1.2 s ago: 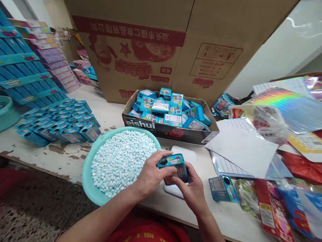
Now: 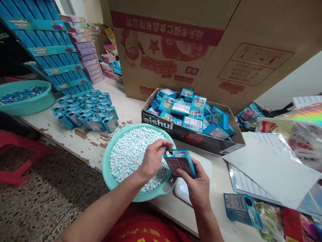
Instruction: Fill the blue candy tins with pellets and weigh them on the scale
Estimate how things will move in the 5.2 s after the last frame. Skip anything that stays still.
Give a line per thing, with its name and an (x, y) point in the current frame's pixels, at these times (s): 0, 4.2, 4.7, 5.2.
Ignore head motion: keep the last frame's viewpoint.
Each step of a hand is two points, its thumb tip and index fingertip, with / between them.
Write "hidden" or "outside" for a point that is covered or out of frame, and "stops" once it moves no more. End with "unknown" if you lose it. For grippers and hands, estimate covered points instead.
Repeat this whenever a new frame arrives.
cluster of blue candy tins: (87, 111) (93, 111) (91, 105) (91, 107)
left hand: (167, 145)/(173, 146) (105, 128)/(84, 119) (113, 117)/(96, 110) (107, 134)/(111, 131)

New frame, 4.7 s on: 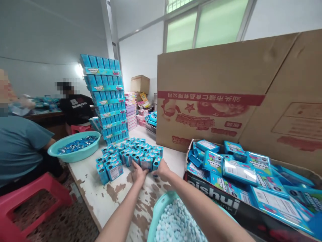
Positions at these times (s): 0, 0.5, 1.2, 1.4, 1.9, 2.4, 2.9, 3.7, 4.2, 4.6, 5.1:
teal basin of white pellets: (186, 229) (186, 229) outside outside outside outside stops
left hand: (148, 168)/(133, 160) (150, 203)/(151, 194) (176, 225)/(164, 198) (176, 226)/(164, 199) (185, 232)/(172, 199) outside outside/(232, 233) (269, 228)/(246, 227) outside/(258, 232) outside outside
right hand: (151, 175)/(156, 158) outside outside outside outside outside outside outside outside outside outside

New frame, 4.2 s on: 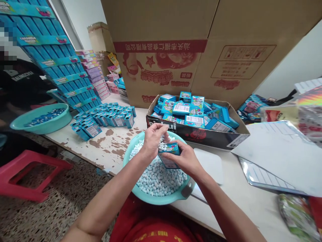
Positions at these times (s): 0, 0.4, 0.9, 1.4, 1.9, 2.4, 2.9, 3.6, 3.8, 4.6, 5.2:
blue candy tin: (170, 155) (171, 155) (183, 153) (179, 157) (167, 154) (171, 151) (171, 151) (170, 149) (170, 149) (212, 157) (213, 159)
left hand: (169, 124)/(164, 127) (175, 125)/(170, 129) (169, 147)/(170, 144) (163, 133)/(160, 139) (166, 124)/(160, 129) (169, 123)/(163, 127) (173, 123)/(167, 126) (170, 120)/(165, 124) (171, 121)/(166, 125) (170, 166)/(169, 151) (161, 154)/(164, 149)
right hand: (163, 152)/(167, 146) (164, 153)/(168, 147) (179, 153)/(182, 144) (174, 153)/(179, 147) (161, 153)/(164, 146) (164, 150)/(167, 143) (164, 152)/(167, 145) (164, 151)/(168, 143) (163, 152)/(167, 144) (209, 155)/(214, 152) (189, 121)/(193, 115)

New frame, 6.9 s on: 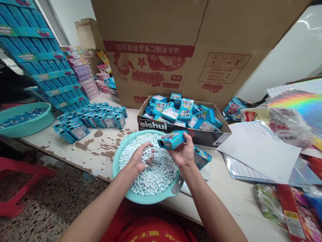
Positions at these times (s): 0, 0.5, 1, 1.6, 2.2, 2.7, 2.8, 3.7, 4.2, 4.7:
blue candy tin: (172, 141) (155, 148) (167, 146) (157, 151) (155, 154) (159, 152) (158, 152) (176, 149) (163, 155) (159, 155)
right hand: (181, 131)/(174, 133) (145, 156)/(155, 138) (166, 155)/(165, 145) (157, 157)/(159, 150) (156, 159)/(158, 154) (159, 156)/(160, 153) (159, 157)/(160, 153) (174, 156)/(176, 150) (165, 161)/(166, 154) (160, 160)/(161, 154)

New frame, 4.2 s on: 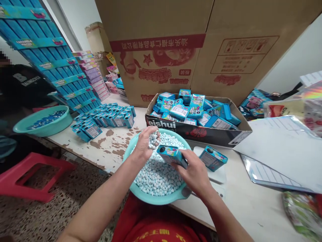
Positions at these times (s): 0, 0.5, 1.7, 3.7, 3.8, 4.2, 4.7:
blue candy tin: (213, 159) (213, 159) (213, 159) (131, 120) (124, 127) (123, 130) (122, 131)
blue candy tin: (172, 156) (167, 155) (167, 151) (213, 153) stops
blue candy tin: (220, 124) (220, 124) (220, 124) (220, 124) (220, 124) (221, 120) (271, 118)
left hand: (158, 128)/(156, 131) (159, 124)/(156, 130) (164, 122)/(160, 127) (133, 119)/(128, 118) (126, 126)/(120, 125) (127, 126)/(121, 126) (162, 156)/(162, 154)
right hand: (174, 162)/(175, 154) (169, 160)/(170, 154) (167, 159)/(168, 150) (214, 158)/(219, 152) (229, 150)/(234, 144) (207, 123)/(213, 115) (277, 113)/(295, 114)

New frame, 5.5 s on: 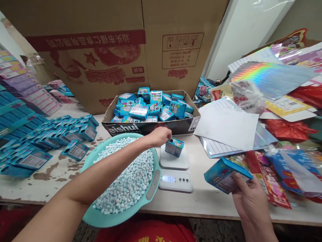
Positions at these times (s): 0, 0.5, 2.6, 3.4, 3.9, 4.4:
blue candy tin: (175, 147) (175, 146) (85, 149) stops
blue candy tin: (226, 175) (226, 177) hidden (125, 162) (128, 164) (129, 165)
left hand: (165, 138)/(169, 141) (172, 143)/(178, 137) (129, 156)/(123, 155) (104, 133)/(106, 137) (109, 132)/(108, 134) (113, 134)/(113, 137)

